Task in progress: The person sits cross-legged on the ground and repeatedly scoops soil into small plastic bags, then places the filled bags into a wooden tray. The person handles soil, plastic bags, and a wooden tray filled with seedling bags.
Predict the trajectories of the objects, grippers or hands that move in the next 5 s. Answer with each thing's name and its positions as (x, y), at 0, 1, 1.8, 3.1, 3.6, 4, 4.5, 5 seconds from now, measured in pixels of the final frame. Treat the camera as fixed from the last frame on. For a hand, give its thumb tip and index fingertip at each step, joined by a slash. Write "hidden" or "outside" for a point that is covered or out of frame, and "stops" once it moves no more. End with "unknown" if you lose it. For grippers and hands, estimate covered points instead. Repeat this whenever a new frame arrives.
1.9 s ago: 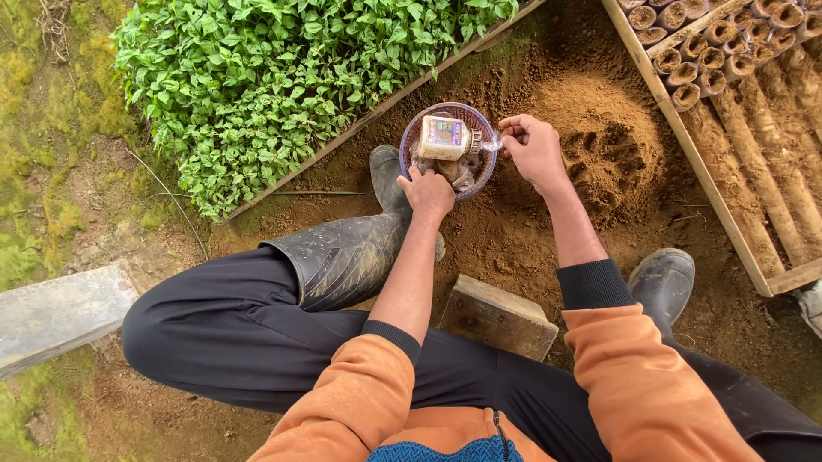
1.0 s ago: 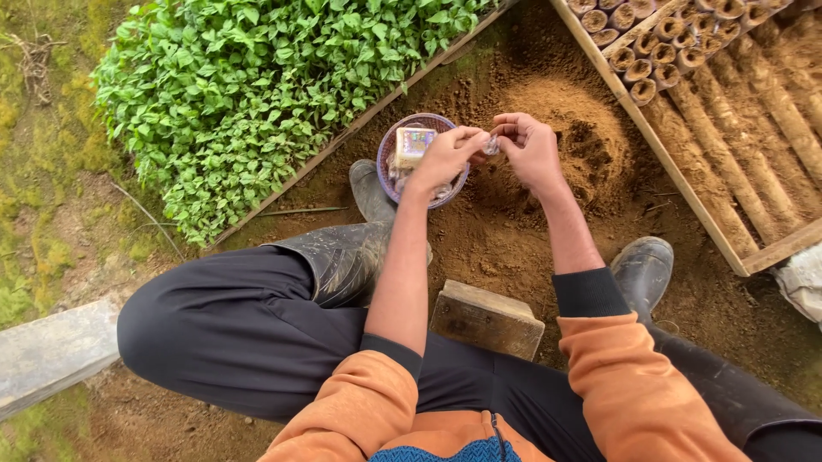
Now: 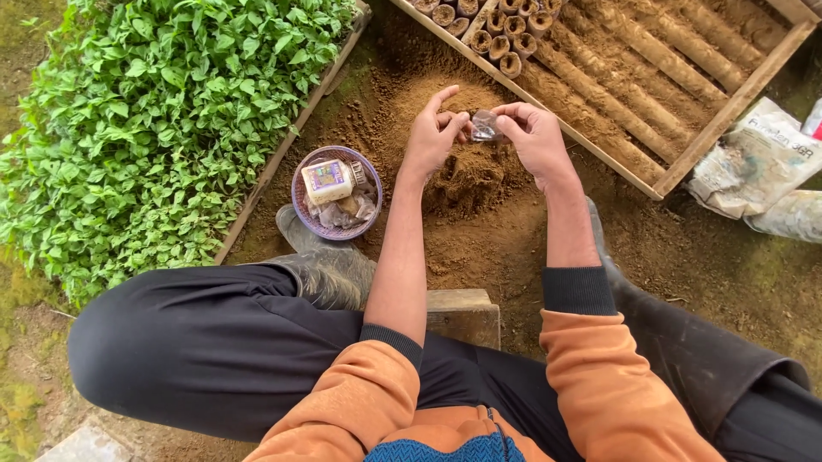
small clear plastic seedling bag: (484, 124) (455, 120) (444, 125) (421, 156) (452, 161) (450, 160) stops
left hand: (468, 113)/(458, 85) (436, 115)/(423, 99) (434, 128)/(413, 102) (420, 155)/(422, 158) (450, 190)/(452, 181) (448, 186)/(446, 177) (446, 184)/(450, 169) (443, 182)/(438, 178)
right hand: (498, 122)/(493, 113) (461, 127)/(463, 128) (449, 130)/(455, 119) (440, 152)/(436, 154) (453, 157)/(443, 139) (460, 187)/(454, 138) (452, 165)/(437, 136) (467, 171)/(458, 128)

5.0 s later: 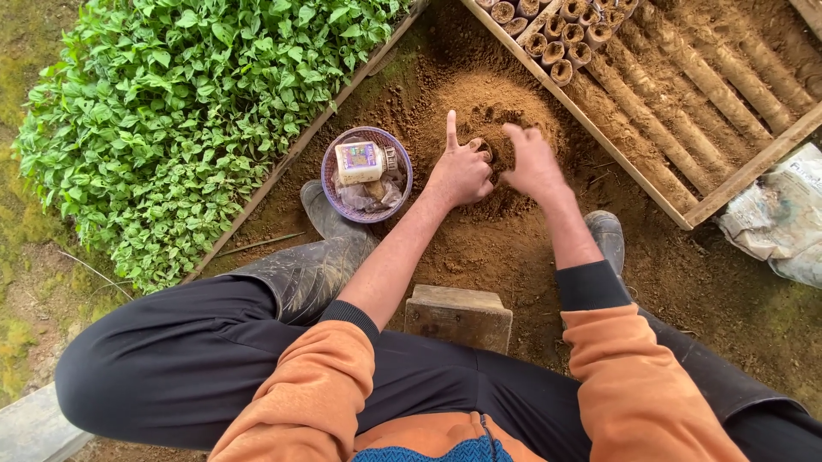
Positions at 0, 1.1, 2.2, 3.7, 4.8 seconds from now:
left hand: (480, 179)/(476, 174) (482, 176)/(478, 170) (481, 173)/(479, 170) (483, 170)/(490, 156) (483, 175)/(486, 163)
right hand: (506, 171)/(504, 126) (494, 183)/(485, 135) (502, 184)/(516, 146) (500, 168)/(472, 138) (498, 167)/(476, 143)

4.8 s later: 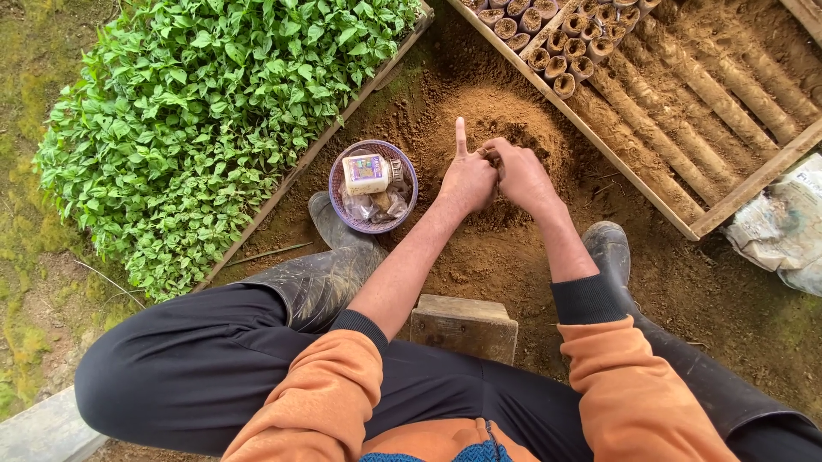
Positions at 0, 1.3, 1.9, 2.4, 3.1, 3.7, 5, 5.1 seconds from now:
small clear plastic seedling bag: (492, 162) (491, 160) (497, 166) (485, 158) (478, 154) (460, 154) (483, 150) (483, 149)
left hand: (488, 183)/(491, 171) (492, 185)/(485, 173) (492, 178)/(490, 176) (467, 138)/(473, 154) (464, 130)/(486, 141) (446, 137)/(463, 143) (475, 135)/(492, 139) (475, 137)/(490, 141)
right hand: (502, 175)/(481, 151) (500, 192)/(496, 150) (505, 176)/(496, 172) (503, 165)/(497, 161) (499, 155)/(477, 143) (498, 156)/(480, 139) (475, 167)/(478, 143) (475, 168)/(475, 145)

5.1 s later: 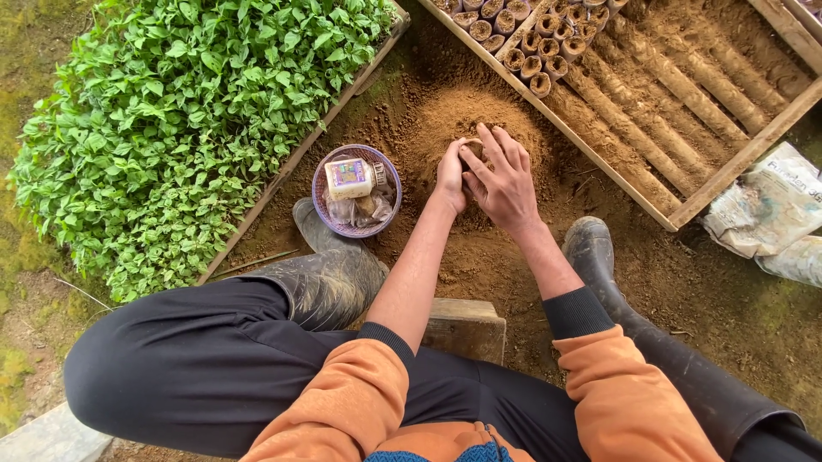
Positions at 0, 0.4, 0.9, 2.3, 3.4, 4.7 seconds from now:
small clear plastic seedling bag: (470, 150) (472, 152) (474, 148) (666, 10) outside hidden
left hand: (462, 139)/(477, 142) (461, 138)/(478, 143) (460, 126)/(485, 139) (511, 286)/(526, 241) (503, 294)/(525, 251) (343, 199)/(340, 193)
right hand: (463, 169)/(462, 147) (464, 165)/(468, 145) (473, 163)/(479, 121) (661, 24)/(664, 11) outside (398, 203)/(393, 200)

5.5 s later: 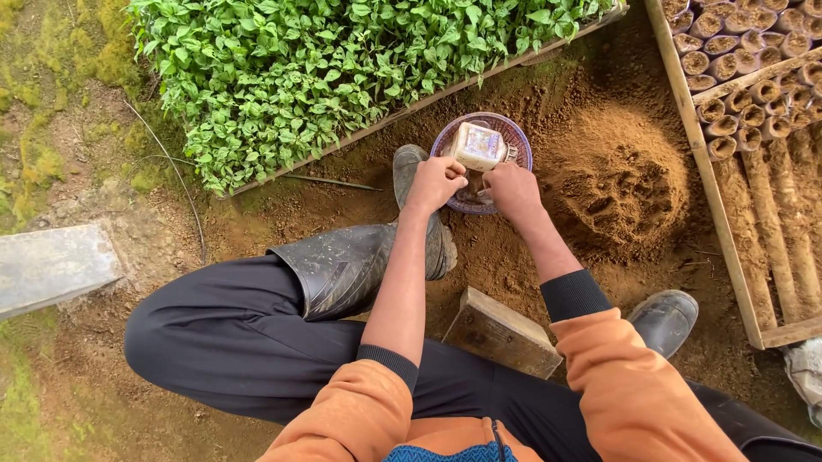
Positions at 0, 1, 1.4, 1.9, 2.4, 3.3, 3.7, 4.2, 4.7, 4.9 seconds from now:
small clear plastic seedling bag: (473, 187) (553, 153) (669, 171) (711, 192) (685, 187) (664, 175) (640, 157) (623, 164) (618, 196) (609, 203)
left hand: (462, 184)/(464, 173) (545, 150)/(544, 157) (666, 159)/(658, 176) (695, 188)/(697, 182) (681, 157)/(679, 156) (671, 173)/(666, 136) (637, 150)/(651, 104) (632, 152)/(672, 130) (600, 199)/(608, 210) (600, 218)/(600, 218)
right hand: (491, 193)/(493, 188) (573, 153)/(576, 140) (689, 166)/(681, 172) (734, 193)/(736, 198) (698, 184)/(701, 188) (659, 186)/(676, 178) (648, 184)/(675, 170) (570, 212)/(596, 180) (611, 193)/(617, 183) (628, 202)/(636, 181)

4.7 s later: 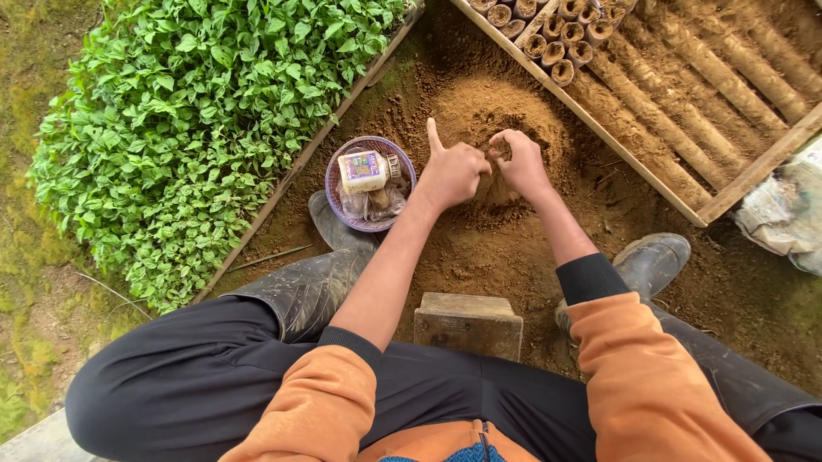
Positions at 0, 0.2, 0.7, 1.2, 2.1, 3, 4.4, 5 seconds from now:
left hand: (473, 167)/(487, 172) (487, 181)/(489, 181) (487, 184)/(491, 185) (484, 185)/(486, 182) (484, 182)/(486, 180) (486, 181)/(485, 178) (482, 180)/(485, 178) (486, 173)/(491, 165)
right hand: (495, 154)/(493, 144) (502, 157)/(499, 136) (501, 167)/(477, 141) (506, 167)/(502, 152) (499, 191)/(507, 147) (510, 167)/(492, 129) (507, 187)/(520, 153) (505, 176)/(473, 144)

